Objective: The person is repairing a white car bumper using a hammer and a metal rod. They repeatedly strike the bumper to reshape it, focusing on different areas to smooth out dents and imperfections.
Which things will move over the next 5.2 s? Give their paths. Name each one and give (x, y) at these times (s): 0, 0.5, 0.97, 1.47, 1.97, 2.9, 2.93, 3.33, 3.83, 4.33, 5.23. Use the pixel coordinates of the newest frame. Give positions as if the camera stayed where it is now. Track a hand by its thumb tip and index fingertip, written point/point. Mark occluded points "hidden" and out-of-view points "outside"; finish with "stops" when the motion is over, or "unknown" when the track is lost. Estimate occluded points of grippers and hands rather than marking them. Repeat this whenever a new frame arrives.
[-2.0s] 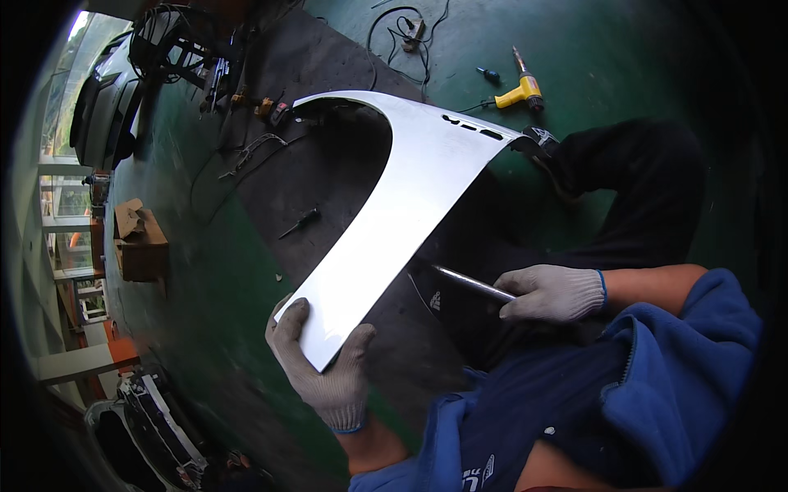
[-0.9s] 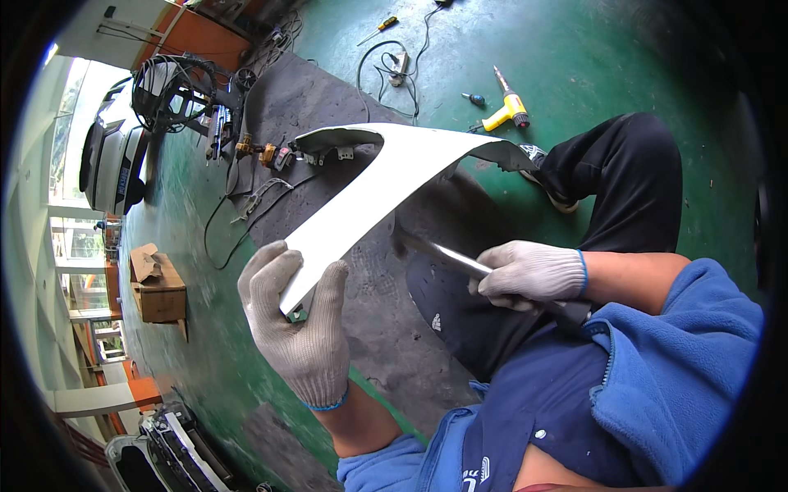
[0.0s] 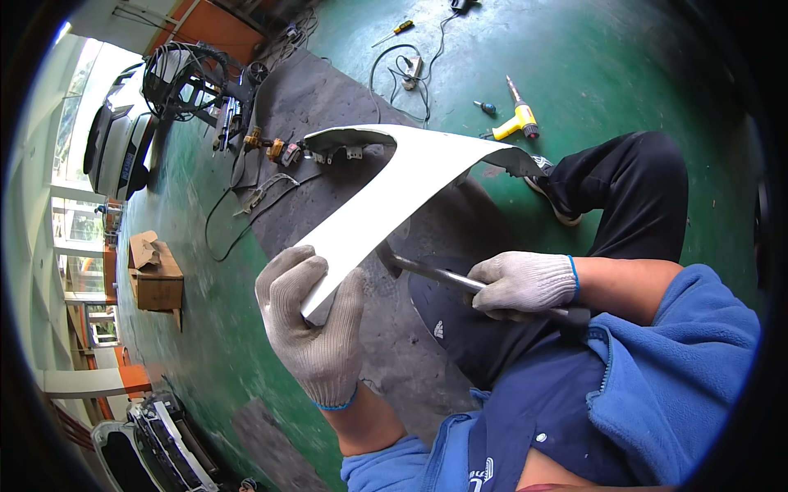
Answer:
white car fender panel: (404, 180) (422, 169) (426, 165) (427, 163) (428, 163) (432, 175) (433, 177) (432, 193) (445, 222) (451, 229) (449, 235)
metal body hammer: (443, 276) (457, 270) (458, 260) (467, 253) (474, 245) (502, 258) (506, 259) (561, 206) (504, 192) (509, 192) (501, 213)
left hand: (358, 281)/(325, 268) (384, 264)/(356, 248) (387, 267)/(355, 256) (373, 263)/(355, 252) (380, 268)/(360, 255) (401, 299)/(368, 282) (403, 305)/(365, 284) (405, 331)/(333, 290) (424, 386)/(381, 363) (452, 386)/(407, 340) (484, 331)/(438, 293)
right hand: (478, 305)/(477, 304) (497, 299)/(493, 296) (500, 293)/(491, 287) (496, 285)/(497, 290) (507, 282)/(502, 284) (541, 280)/(537, 271) (544, 281)/(540, 273) (580, 238)/(572, 242) (495, 221)/(493, 217) (501, 215)/(502, 216) (500, 239)/(498, 240)

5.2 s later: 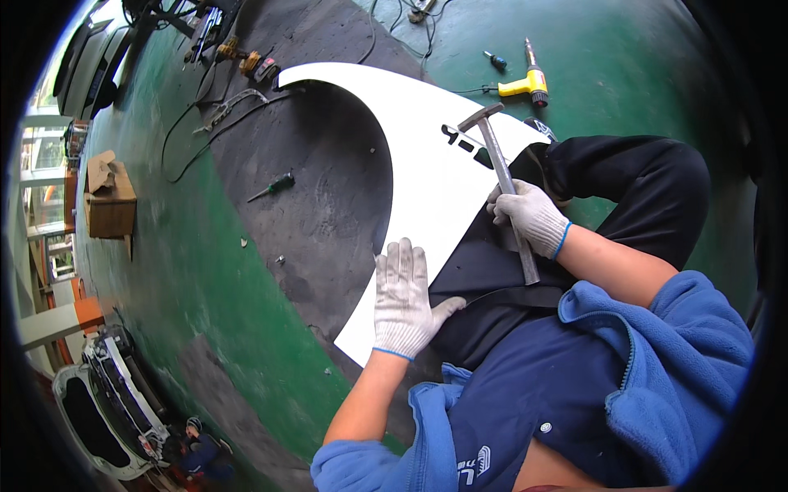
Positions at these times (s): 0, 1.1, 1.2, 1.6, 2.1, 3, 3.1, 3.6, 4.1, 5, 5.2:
white car fender panel: (435, 182) (435, 182) (435, 182) (435, 182) (445, 184) (446, 188) (445, 188) (440, 197) (447, 192) (440, 188) (438, 174)
metal body hammer: (502, 172) (451, 207) (455, 216) (451, 215) (452, 143) (439, 148) (435, 148) (445, 146) (481, 150) (474, 179) (487, 164)
metal rod: hidden hidden hidden hidden hidden (486, 338) (479, 342) (456, 339) (429, 334) (426, 325) hidden
left hand: (459, 300)/(413, 246) (454, 294)/(403, 242) (450, 312)/(399, 262) (433, 352)/(379, 318) (449, 349)/(444, 357) (482, 340)/(486, 346) (477, 341)/(483, 346) (406, 330)/(410, 330) (420, 331)/(423, 320) (384, 277)/(371, 264) (381, 245)/(368, 234)
right hand: (495, 201)/(491, 200) (481, 233)/(490, 223) (483, 237)/(493, 226) (483, 239)/(493, 228) (473, 175)/(481, 173) (463, 169)/(476, 170) (463, 170)/(476, 170) (468, 172)/(476, 172) (496, 177)/(500, 173) (485, 204)/(479, 206) (487, 184)/(480, 189)

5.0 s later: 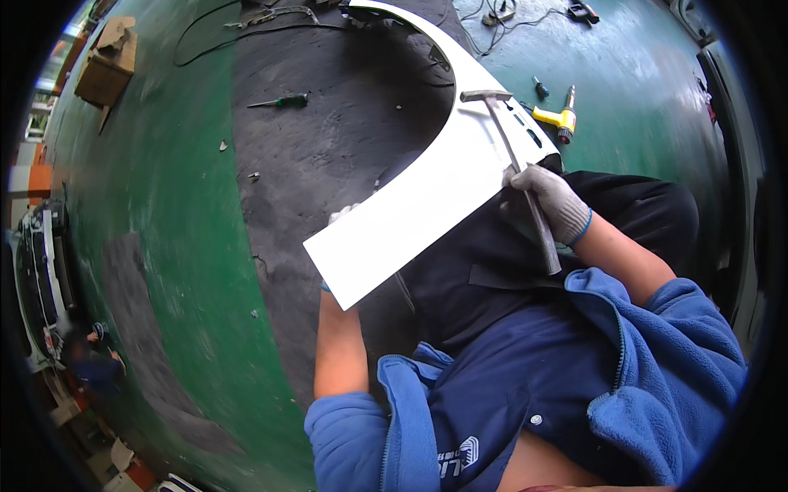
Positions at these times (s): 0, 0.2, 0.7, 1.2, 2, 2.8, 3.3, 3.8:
white car fender panel: (461, 160) (466, 146) (462, 127) (465, 131) (459, 152) (461, 148) stops
metal body hammer: (512, 156) (531, 147) (540, 132) (542, 139) (530, 216) (509, 226) (521, 230) (507, 223)
metal rod: (401, 287) hidden hidden hidden (340, 164) (334, 168) stops
left hand: (377, 219)/(367, 203) (392, 183)/(380, 169) (401, 165)/(387, 141) (409, 169)/(395, 147) (393, 203)/(381, 192) (394, 210)/(381, 196) (387, 214)/(375, 197) (389, 213)/(379, 194)
right hand: (513, 181)/(505, 182) (525, 163)/(515, 166) (529, 139)/(520, 145) (530, 147)/(521, 152) (551, 243)/(547, 238) (531, 253)/(533, 241) (535, 251)/(534, 242) (526, 251)/(528, 239)

